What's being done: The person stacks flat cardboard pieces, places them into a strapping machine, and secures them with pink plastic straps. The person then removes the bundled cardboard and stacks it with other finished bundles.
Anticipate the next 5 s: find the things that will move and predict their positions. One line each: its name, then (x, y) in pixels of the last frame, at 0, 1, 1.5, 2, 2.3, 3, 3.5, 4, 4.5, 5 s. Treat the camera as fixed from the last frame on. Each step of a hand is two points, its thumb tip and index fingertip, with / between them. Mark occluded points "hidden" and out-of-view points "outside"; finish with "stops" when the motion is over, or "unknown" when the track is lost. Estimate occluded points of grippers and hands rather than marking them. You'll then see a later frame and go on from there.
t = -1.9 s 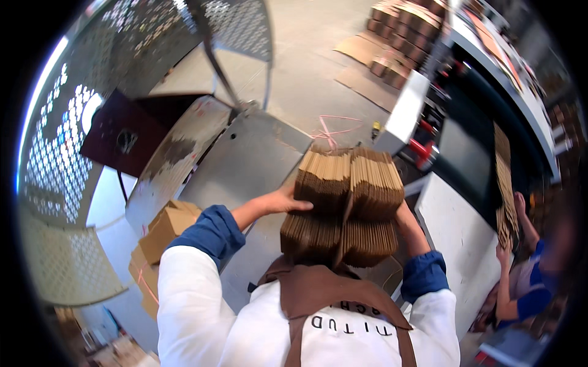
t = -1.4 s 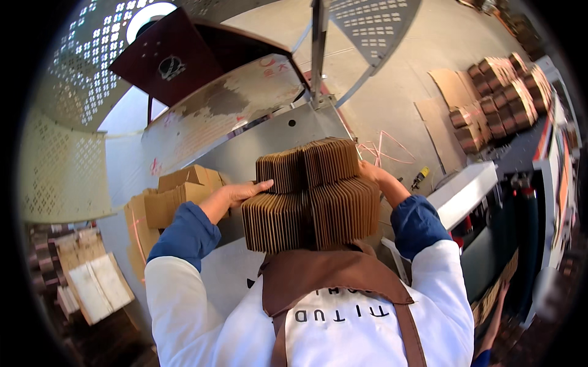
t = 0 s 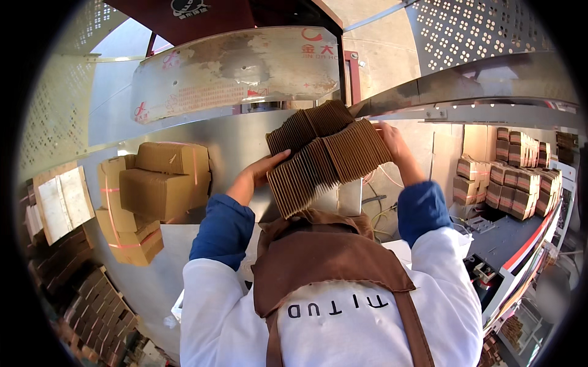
stack of flat cardboard pieces: (326, 158) (325, 160) (300, 143) (312, 142) (315, 144) (317, 144) (309, 142) (316, 142) (312, 113) (312, 106)
left hand: (288, 152)/(294, 162) (290, 157)/(292, 163) (276, 176)/(259, 142) (291, 173)/(268, 135) (288, 173)/(266, 135) (290, 171)/(268, 139) (286, 169)/(266, 145) (291, 168)/(270, 142) (284, 136)/(265, 111) (284, 131)/(264, 107)
right hand: (381, 123)/(375, 125) (357, 137)/(355, 141) (351, 134)/(349, 125) (350, 136)/(350, 117) (274, 147)/(269, 109) (356, 168)/(367, 159) (334, 178)/(347, 164) (337, 175)/(352, 169) (336, 151)/(348, 137) (337, 143)/(347, 131)

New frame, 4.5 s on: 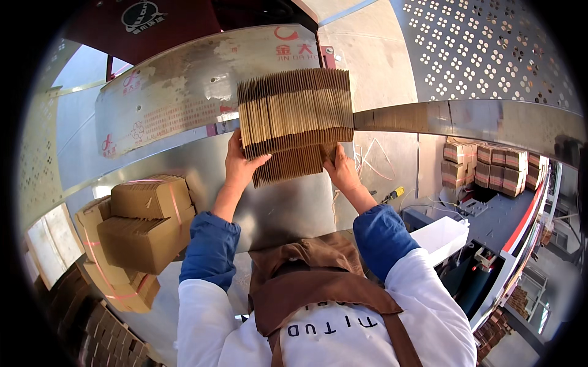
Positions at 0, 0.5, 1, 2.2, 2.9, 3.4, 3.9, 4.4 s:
stack of flat cardboard pieces: (296, 124) (295, 116) (297, 112) (297, 109) (297, 109) (299, 109) (293, 135) (250, 207)
left hand: (268, 156)/(242, 129) (267, 150)/(241, 125) (271, 148)/(244, 125) (276, 143)/(251, 119) (276, 144)/(253, 118) (275, 143)/(252, 117) (276, 165)/(247, 139) (211, 202)/(214, 193)
right hand: (326, 162)/(338, 144) (326, 154)/(336, 138) (328, 156)/(339, 138) (327, 153)/(337, 137) (326, 155)/(338, 138) (325, 155)/(337, 139) (328, 174)/(341, 153) (284, 164)/(290, 145)

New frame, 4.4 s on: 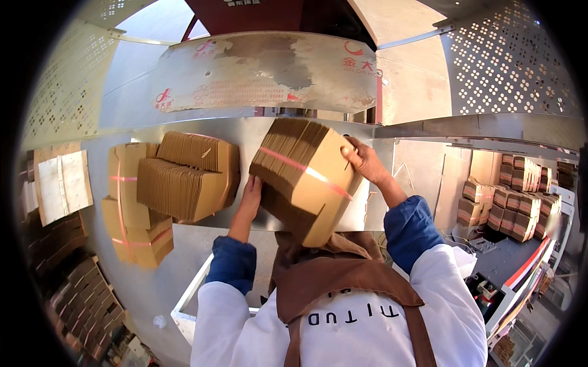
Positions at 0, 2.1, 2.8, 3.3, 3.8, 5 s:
stack of flat cardboard pieces: (307, 179) (361, 150) (350, 154) (334, 153) (334, 154) (357, 159)
small strapped cardboard bundle: (189, 176) (246, 139) (241, 151) (236, 146) (252, 149) (278, 147)
left hand: (257, 176)/(259, 170) (228, 115)/(222, 111) (240, 124)/(234, 111) (238, 114)/(234, 101) (254, 121)/(249, 105) (228, 140)/(239, 134)
right hand: (344, 149)/(347, 139) (276, 191)/(285, 180) (377, 166)/(395, 160) (358, 173)/(378, 173) (359, 175)/(378, 173) (382, 187)/(390, 180)

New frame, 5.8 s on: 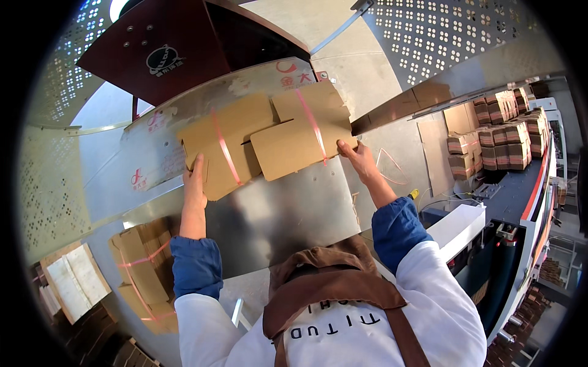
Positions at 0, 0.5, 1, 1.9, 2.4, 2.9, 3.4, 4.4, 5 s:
stack of flat cardboard pieces: (303, 130) (310, 125) (315, 129) (309, 126) (308, 128) (309, 129) (310, 127) (306, 123) (315, 146)
small strapped cardboard bundle: (228, 147) (233, 140) (235, 141) (235, 134) (237, 136) (239, 136) (236, 135) (233, 136) (234, 171)
left hand: (200, 156)/(199, 151) (206, 145)/(204, 144) (199, 136)/(207, 141) (201, 138)/(207, 137) (200, 147)/(207, 150) (205, 148)/(209, 150) (201, 148)/(205, 150) (187, 139)/(194, 144) (232, 133)/(238, 141)
right hand: (339, 143)/(343, 146) (348, 152)/(360, 141) (275, 109)/(277, 86) (295, 142)/(285, 127) (292, 145)/(284, 133) (292, 146)/(285, 133) (290, 147)/(284, 135) (290, 153)/(285, 137) (311, 207)/(323, 196)

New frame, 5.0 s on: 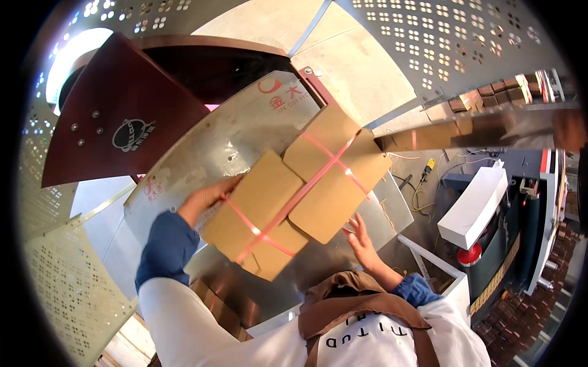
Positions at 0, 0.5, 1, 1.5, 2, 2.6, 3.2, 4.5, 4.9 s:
stack of flat cardboard pieces: (335, 172) (309, 172) (327, 149) (327, 149) (327, 149) (314, 133) (320, 136) (316, 141) (315, 146)
small strapped cardboard bundle: (257, 220) (317, 251) (349, 224) (349, 224) (349, 224) (349, 201) (353, 208) (353, 216) (354, 220)
cross-strapped double cardboard bundle: (219, 312) (219, 312) (219, 312) (212, 317) (242, 240) (256, 220) (262, 222) (258, 224) (260, 232)
left hand: (240, 181)/(248, 184) (273, 262)/(282, 251) (276, 287)/(250, 277) (206, 352)/(205, 342) (231, 290)/(227, 277) (221, 250)/(219, 236) (226, 241)/(226, 232) (225, 242)/(225, 233) (225, 245)/(221, 236)
right hand: (348, 235)/(354, 216) (351, 201)/(350, 184) (379, 218)/(376, 188) (247, 345)/(240, 319) (277, 284)/(277, 256) (372, 153)/(365, 145) (370, 156)/(364, 154) (367, 158)/(364, 153) (364, 162)/(362, 156)

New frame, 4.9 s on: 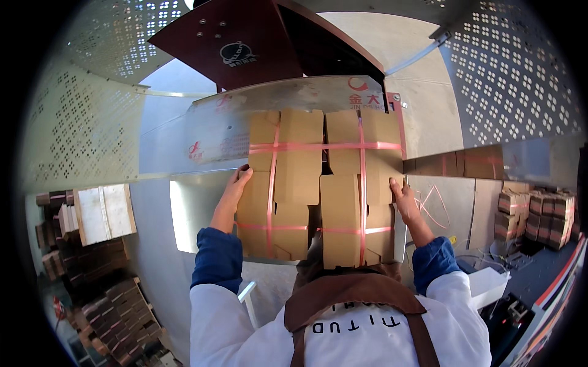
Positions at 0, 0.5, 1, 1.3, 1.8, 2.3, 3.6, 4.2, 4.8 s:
stack of flat cardboard pieces: (363, 147) (365, 146) (331, 141) (225, 203) (245, 256) (283, 218) (284, 223) stops
small strapped cardboard bundle: (356, 225) (361, 224) (356, 212) (289, 171) (242, 185) (282, 145) (286, 145) stops
cross-strapped double cardboard bundle: (280, 185) (280, 187) (268, 214) (274, 265) (317, 225) (362, 192) stops
left hand: (250, 170)/(251, 165) (251, 167)/(254, 163) (239, 215)/(243, 210) (300, 302)/(300, 288) (217, 231)/(222, 226) (251, 192)/(253, 189) (256, 163)/(257, 160) (258, 162)/(258, 158) (251, 160)/(255, 159)
right hand: (392, 180)/(393, 179) (396, 179)/(395, 181) (364, 152)/(372, 155) (224, 174)/(226, 149) (346, 234)/(360, 210) (399, 187)/(398, 180) (399, 181)/(404, 185) (397, 182)/(404, 185) (405, 180)/(401, 181)

